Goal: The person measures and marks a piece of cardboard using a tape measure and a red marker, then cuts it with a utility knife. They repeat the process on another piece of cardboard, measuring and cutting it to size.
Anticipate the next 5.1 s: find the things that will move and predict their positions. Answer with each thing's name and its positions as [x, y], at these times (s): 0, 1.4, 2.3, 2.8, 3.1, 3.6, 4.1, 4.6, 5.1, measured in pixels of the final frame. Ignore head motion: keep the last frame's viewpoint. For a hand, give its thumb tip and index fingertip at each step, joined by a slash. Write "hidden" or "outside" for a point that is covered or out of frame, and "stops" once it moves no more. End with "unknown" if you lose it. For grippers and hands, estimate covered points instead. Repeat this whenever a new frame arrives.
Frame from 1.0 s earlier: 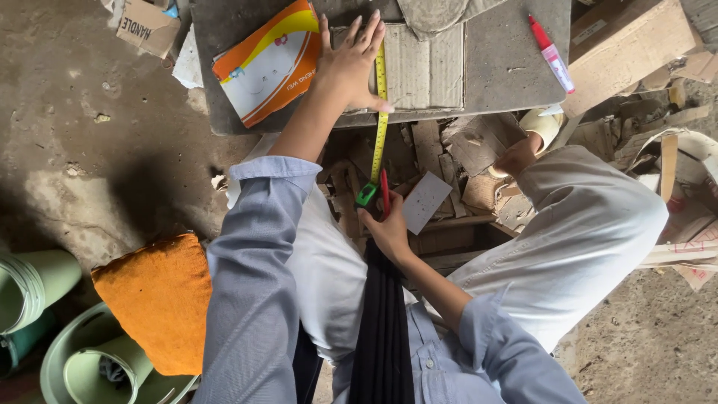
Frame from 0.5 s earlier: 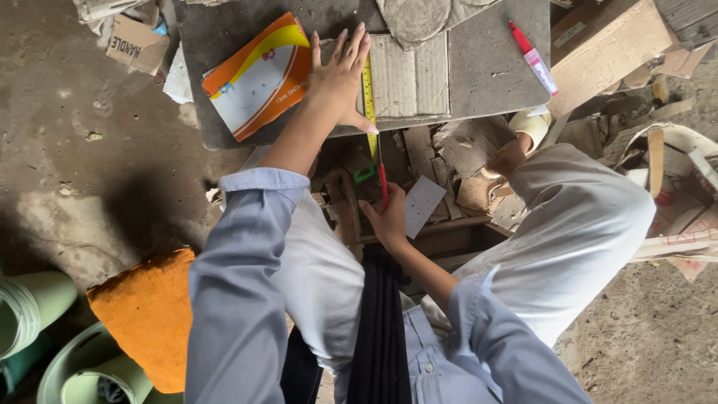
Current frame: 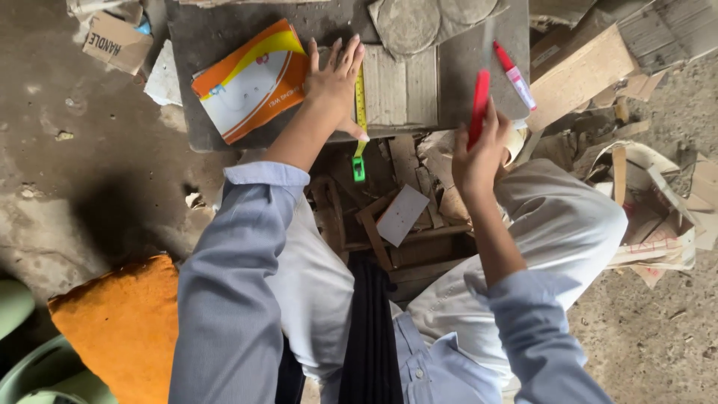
green tape measure with yellow blade: [358, 167] [356, 150] [360, 154] [364, 151] [363, 155] [362, 147] [416, 209] [441, 222] [440, 241]
red utility knife: [481, 94] [468, 62] stops
red marker: [514, 75] [397, 117] [467, 74] [512, 69] stops
left hand: [365, 145]/[363, 46] [369, 143]/[367, 45] [368, 144]/[367, 44] [370, 147]/[360, 49] [371, 148]/[349, 54] [371, 142]/[350, 55] [417, 129]/[391, 54] [410, 94]/[398, 40] [383, 88]/[371, 49]
right hand: [464, 125]/[494, 98] [395, 117]/[393, 112] [474, 85]/[460, 69] [381, 185]/[405, 161] [356, 162]/[371, 143] [344, 153]/[371, 137] [402, 210]/[417, 190] [431, 225]/[446, 209] [431, 244]/[442, 229]

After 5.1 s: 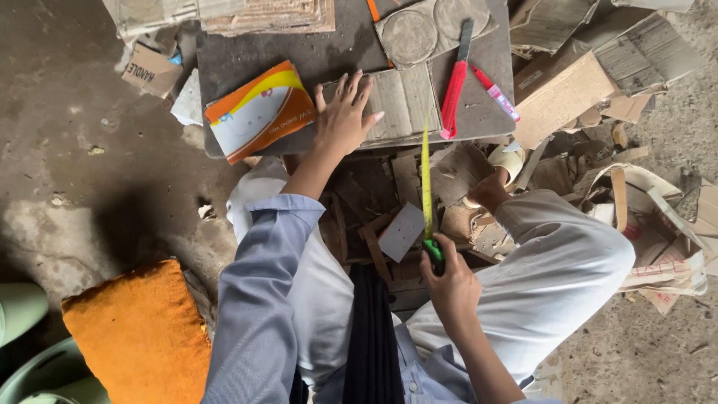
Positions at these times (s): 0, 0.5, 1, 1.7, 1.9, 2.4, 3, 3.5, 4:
green tape measure with yellow blade: [433, 251] [449, 248] [448, 234] [437, 228] [442, 228] [436, 214] [423, 140] [430, 195] [421, 144]
red marker: [495, 92] [495, 92] [495, 92] [495, 92] [495, 92] [495, 92] [495, 92] [494, 120] [473, 149]
left hand: [381, 111]/[371, 78] [381, 101]/[391, 75] [387, 93]/[403, 65] [388, 105]/[412, 71] [383, 102]/[413, 71] [416, 103]/[416, 71] [431, 125]/[416, 75] [430, 135]/[416, 76] [432, 128]/[413, 76]
right hand: [425, 254]/[435, 240] [440, 254]/[453, 237] [439, 238]/[452, 227] [431, 243]/[443, 223] [436, 240]/[447, 223] [430, 224]/[443, 210] [479, 141]/[496, 129] [486, 122]/[503, 123] [471, 152]/[480, 151]

